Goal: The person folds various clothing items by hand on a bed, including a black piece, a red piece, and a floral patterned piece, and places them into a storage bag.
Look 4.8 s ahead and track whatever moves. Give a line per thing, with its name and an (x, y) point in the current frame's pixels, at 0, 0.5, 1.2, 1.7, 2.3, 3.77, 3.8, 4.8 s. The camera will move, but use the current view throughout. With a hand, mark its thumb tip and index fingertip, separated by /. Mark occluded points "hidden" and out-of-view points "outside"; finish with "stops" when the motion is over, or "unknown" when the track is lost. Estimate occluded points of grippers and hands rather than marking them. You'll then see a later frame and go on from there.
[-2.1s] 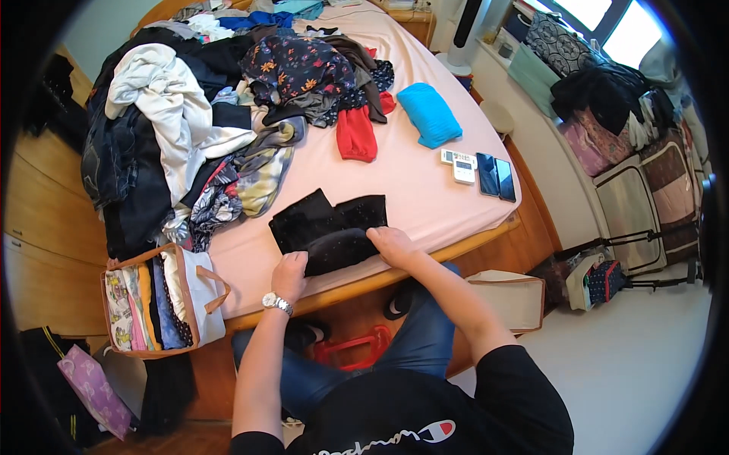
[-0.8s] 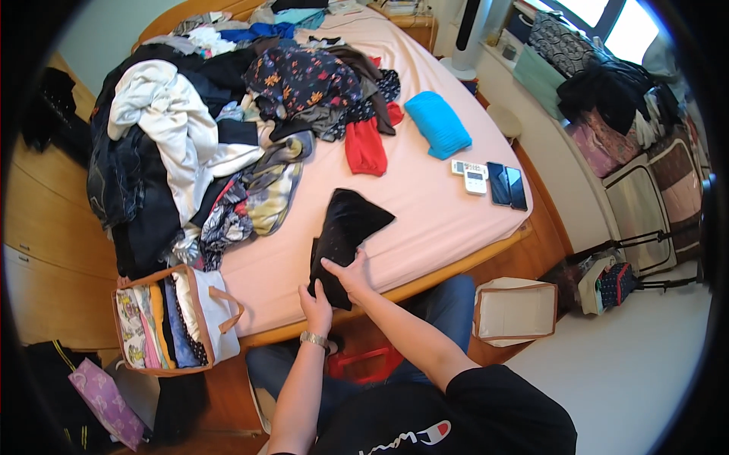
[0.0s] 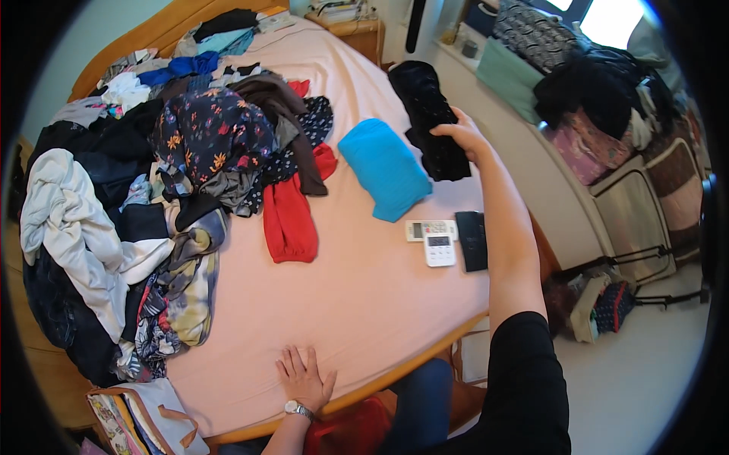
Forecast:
black garment: (429, 119) (407, 138) (460, 204) stops
red long-sleeved shirt: (290, 216) (290, 216) (293, 279) (320, 384) outside outside outside outside
left hand: (334, 372)/(309, 348) (334, 373)/(311, 348) (269, 390)/(284, 373) outside outside unknown
right hand: (435, 135)/(442, 108) (416, 159)/(422, 138) (306, 395)/(305, 386) (363, 447)/(357, 439) outside outside outside outside

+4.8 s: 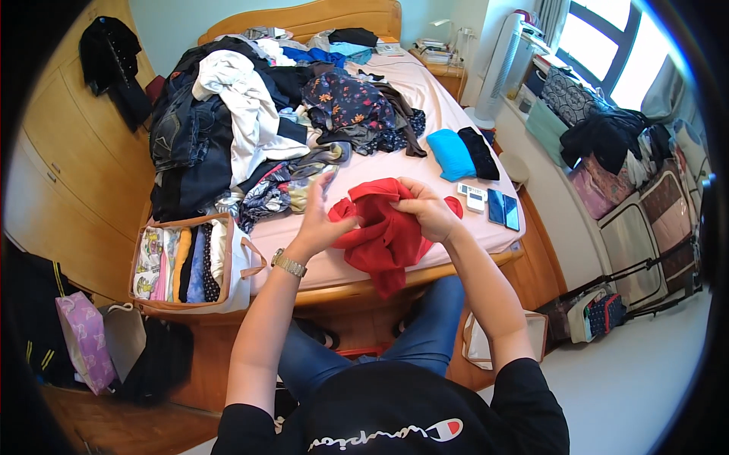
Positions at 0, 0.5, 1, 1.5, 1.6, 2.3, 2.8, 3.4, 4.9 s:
red long-sleeved shirt: (385, 233) (390, 224) (363, 199) (372, 228) (372, 205) (352, 217) (358, 256) (376, 233) (415, 193)
left hand: (348, 212)/(339, 176) (372, 168)/(374, 160) (280, 141)/(294, 147) (190, 214)/(194, 201) (148, 152)/(158, 139) (276, 135)/(279, 138) (343, 195)/(350, 188) (349, 206)/(348, 201) (371, 253)/(369, 238)
right hand: (392, 206)/(383, 191) (420, 204)/(417, 192) (446, 153)/(447, 151) (523, 173)/(521, 157) (536, 120)/(532, 110) (421, 134)/(420, 129) (351, 197)/(350, 199) (379, 139)/(391, 140) (427, 92)/(434, 79)

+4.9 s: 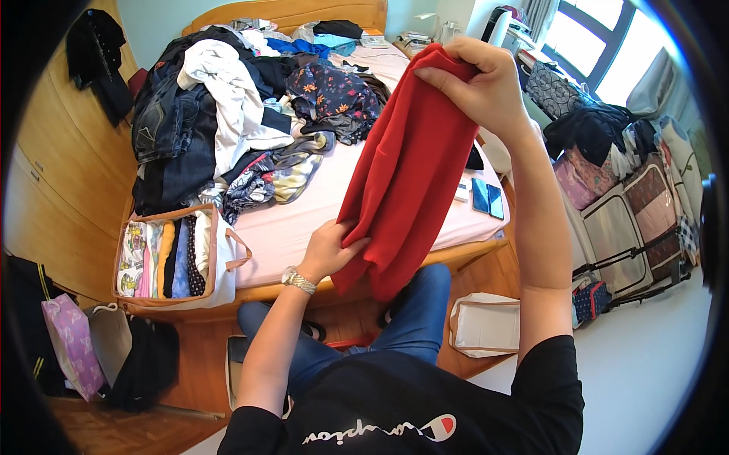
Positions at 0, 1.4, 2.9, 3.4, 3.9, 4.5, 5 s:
red long-sleeved shirt: (408, 176) (464, 192) (368, 214) (370, 212) (362, 211) (363, 199) (357, 193)
left hand: (360, 240)/(358, 225) (300, 250)/(283, 244) (306, 277)/(299, 275) (296, 282)/(293, 282) (295, 289)/(306, 298) (281, 285)/(283, 290) (288, 282)/(284, 280)
right hand: (425, 73)/(432, 61) (598, 93)/(597, 90) (379, 256)/(382, 248) (407, 267)/(409, 255) (313, 299)/(316, 292) (367, 179)/(372, 177) (370, 151)/(376, 153)

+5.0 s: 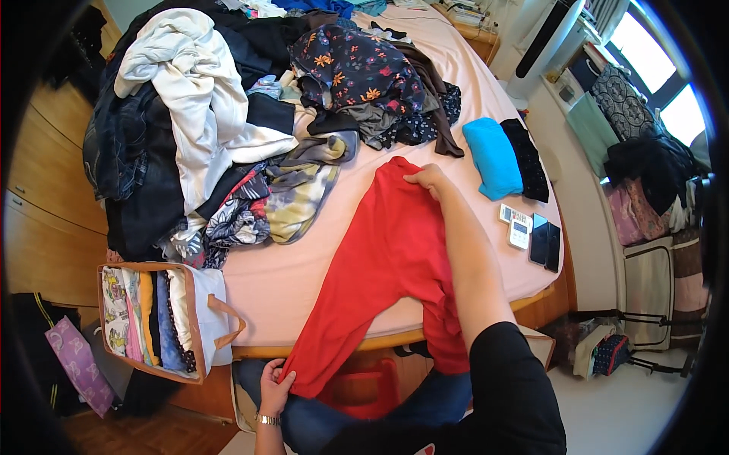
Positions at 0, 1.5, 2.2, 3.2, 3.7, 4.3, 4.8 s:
red long-sleeved shirt: (387, 250) hidden (456, 321) (442, 261) (425, 242) (415, 264) (411, 279)

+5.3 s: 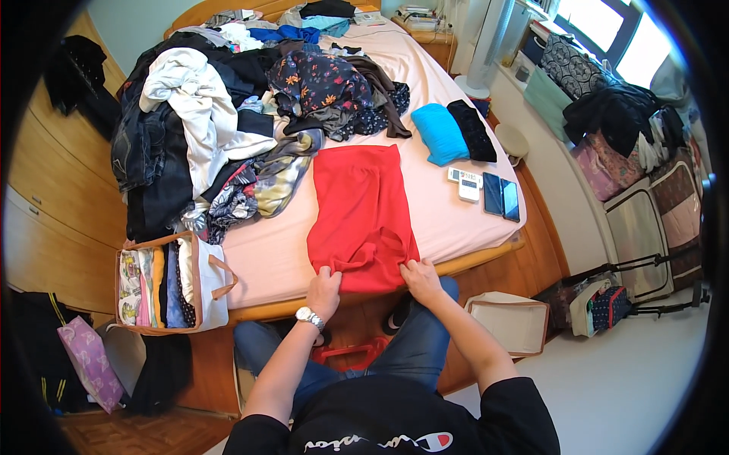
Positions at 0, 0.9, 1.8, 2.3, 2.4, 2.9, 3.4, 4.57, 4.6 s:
red long-sleeved shirt: (362, 218) (359, 208) (360, 211) (354, 225) (350, 224) (351, 221) (350, 219) (345, 223) (344, 223)
left hand: (331, 288)/(337, 276) (320, 243)/(319, 242) (333, 272)/(331, 249) (318, 270)/(312, 259) (314, 252)/(307, 248) (303, 247)/(302, 252) (325, 262)/(320, 238) (316, 255)/(310, 238) (315, 254)/(309, 237)
right hand: (406, 279)/(405, 266) (396, 230)/(405, 228) (387, 266)/(382, 238) (397, 255)/(401, 249) (397, 240)/(401, 238) (401, 226)/(406, 228) (383, 257)/(379, 234) (385, 232)/(382, 222) (386, 231)/(382, 221)

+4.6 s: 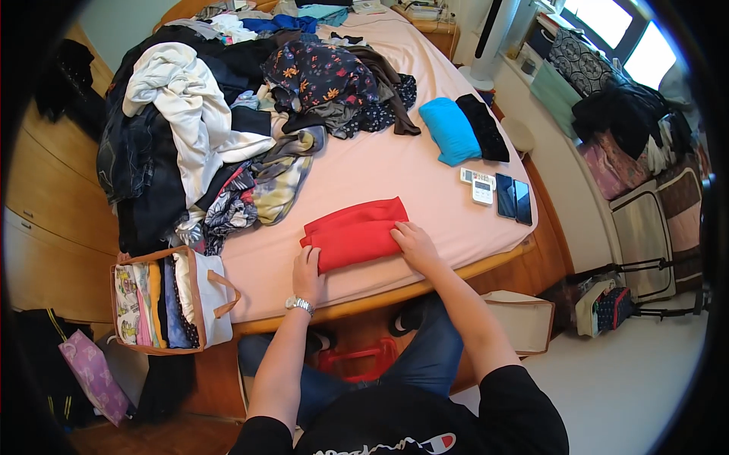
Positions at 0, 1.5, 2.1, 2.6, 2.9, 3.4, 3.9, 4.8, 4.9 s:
red long-sleeved shirt: (355, 233) (359, 222) (428, 233) (459, 115) (458, 122) stops
dark floral garment: (320, 76) (320, 76) (320, 76) (320, 76) (320, 76) (318, 77) (323, 100) (351, 256) (348, 255)
left hand: (325, 268)/(319, 251) (321, 241)/(324, 223) (386, 284)/(389, 261) (376, 265)/(357, 238) (373, 267)/(352, 240) (371, 266)/(354, 241) (366, 274)/(349, 246) (335, 281)/(341, 272) (327, 273)/(337, 266)
right hand: (401, 243)/(397, 232) (384, 246)/(401, 233) (440, 240)/(433, 232) (466, 114)/(461, 115) (460, 124)/(467, 110) (373, 90)/(390, 86) (366, 138)/(365, 134) (351, 346)/(382, 315) (368, 329)/(380, 305)

